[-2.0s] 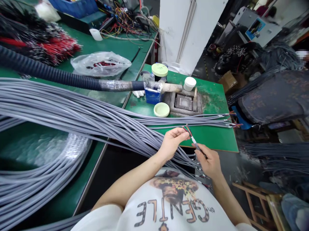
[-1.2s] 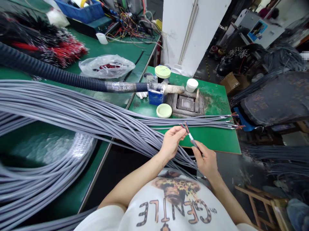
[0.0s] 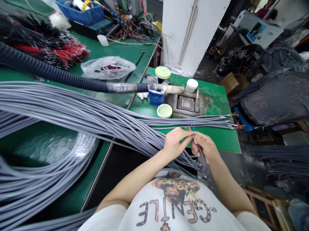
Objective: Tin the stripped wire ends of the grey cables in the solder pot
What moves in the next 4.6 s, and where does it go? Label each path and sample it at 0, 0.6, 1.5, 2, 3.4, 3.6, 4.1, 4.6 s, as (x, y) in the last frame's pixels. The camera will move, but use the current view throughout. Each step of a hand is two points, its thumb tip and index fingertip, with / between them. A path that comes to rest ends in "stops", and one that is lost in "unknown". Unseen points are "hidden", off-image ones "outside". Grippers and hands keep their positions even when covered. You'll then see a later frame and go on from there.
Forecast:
grey cable with stripped wire ends: (200, 151) (196, 146) (195, 127) (185, 139) (204, 123) (209, 123) stops
left hand: (191, 137)/(194, 135) (185, 134)/(186, 135) (167, 129)/(169, 124) (163, 120)/(165, 120) (169, 132)/(171, 130) stops
right hand: (194, 137)/(187, 135) (186, 130)/(186, 131) (166, 108)/(169, 109) (163, 118)/(166, 119) (181, 101)/(183, 101) (189, 101)/(192, 102) (192, 102)/(193, 102) (186, 101)/(188, 101)

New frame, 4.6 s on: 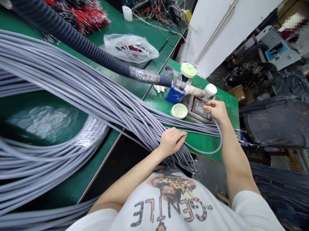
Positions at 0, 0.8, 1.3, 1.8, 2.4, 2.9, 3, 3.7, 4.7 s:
grey cable with stripped wire ends: (221, 136) (209, 137) (217, 132) (219, 133) (224, 159) (226, 163) (220, 146) (215, 157) (205, 170)
left hand: (185, 137)/(187, 135) (185, 137)/(187, 135) (185, 137)/(187, 135) (185, 137)/(187, 135) (212, 133)/(210, 132) (216, 133)/(213, 132) (212, 131)/(210, 129) (214, 144)/(214, 142) (208, 158)/(206, 157)
right hand: (204, 107)/(205, 107) (185, 107)/(185, 108) (205, 106)/(205, 105) (206, 105)/(207, 105) (214, 131)/(215, 131) (219, 138)/(216, 138) (218, 141)/(213, 137) (221, 148)/(218, 148) (210, 142)/(211, 150)

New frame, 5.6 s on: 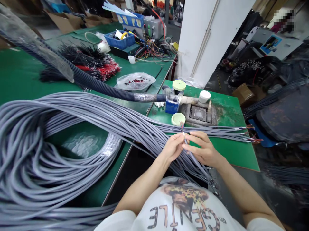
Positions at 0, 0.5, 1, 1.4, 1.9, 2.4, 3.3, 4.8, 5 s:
grey cable with stripped wire ends: (190, 151) (194, 150) (191, 152) (189, 148) (216, 118) (211, 113) (224, 113) (194, 161) (195, 161)
left hand: (185, 136)/(188, 141) (191, 141)/(193, 140) (188, 143)/(192, 142) (181, 134)/(187, 136) (180, 137)/(182, 135) (180, 138)/(183, 135) (180, 138)/(183, 136) (187, 147)/(192, 149) (186, 149)/(191, 151)
right hand: (193, 150)/(184, 148) (189, 129)/(190, 131) (182, 130)/(182, 133) (191, 144)/(184, 141) (190, 110)/(188, 109) (184, 109)/(182, 109) (208, 105)/(206, 105) (199, 164)/(192, 161) (199, 166)/(191, 162)

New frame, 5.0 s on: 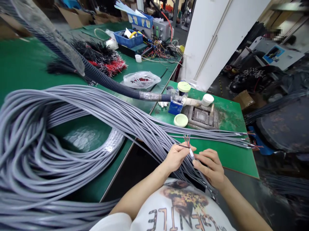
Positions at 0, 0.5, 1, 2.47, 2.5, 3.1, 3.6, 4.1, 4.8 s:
grey cable with stripped wire ends: (197, 163) (195, 164) (201, 173) hidden hidden hidden hidden hidden hidden
grey cable with stripped wire ends: hidden hidden hidden (208, 159) (209, 159) (208, 154) (202, 154) (206, 159) (206, 159)
left hand: (189, 150)/(194, 152) (190, 155)/(193, 153) (208, 153)/(201, 164) (208, 152)/(206, 153) (209, 153)/(207, 153) (200, 140)/(197, 143) (198, 139)/(197, 136) (202, 145)/(202, 143) (193, 138)/(191, 137)
right hand: (201, 168)/(194, 163) (200, 172)/(194, 167) (207, 184)/(199, 181) (209, 166)/(203, 157) (210, 165)/(203, 157) (209, 160)/(203, 157) (203, 159)/(198, 155) (205, 155)/(196, 155) (197, 134)/(197, 139)

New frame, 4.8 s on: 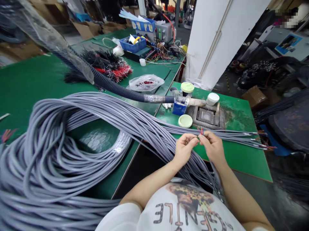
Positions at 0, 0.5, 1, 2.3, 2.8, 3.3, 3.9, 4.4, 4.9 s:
grey cable with stripped wire ends: (211, 160) (215, 146) (215, 144) (221, 143) (215, 144) (228, 138) (228, 138) (216, 155) (214, 155)
left hand: (197, 139)/(195, 139) (191, 142)/(193, 141) (190, 143)/(193, 141) (191, 143)/(192, 142) (190, 143)/(192, 142) (191, 143)/(192, 142) (190, 143)/(192, 142) (199, 135)/(196, 130) (201, 138)/(200, 133)
right hand: (201, 135)/(201, 140) (190, 117)/(191, 120) (189, 117)/(190, 119) (197, 115)/(199, 119) (189, 118)/(190, 120) (212, 113)/(213, 115) (212, 114)/(213, 116) (199, 128)/(202, 133) (207, 141)/(205, 128)

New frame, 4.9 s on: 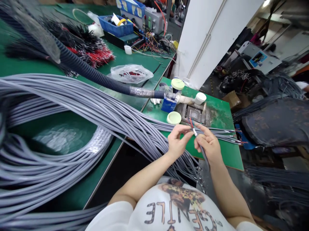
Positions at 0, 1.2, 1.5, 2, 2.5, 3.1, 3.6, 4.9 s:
grey cable with stripped wire ends: (202, 150) (190, 159) (188, 158) (186, 159) (183, 148) (213, 126) (206, 124) (215, 120)
left hand: (192, 134)/(190, 129) (192, 144)/(193, 147) (188, 144)/(189, 148) (186, 145)/(187, 149) (180, 136)/(182, 138) (174, 136)/(176, 134) stops
right hand: (197, 138)/(195, 125) (198, 121)/(199, 131) (197, 130)/(198, 137) (188, 132)/(190, 139) (190, 143)/(184, 140) (193, 112)/(189, 110) (183, 110)/(181, 110) (204, 107)/(202, 108)

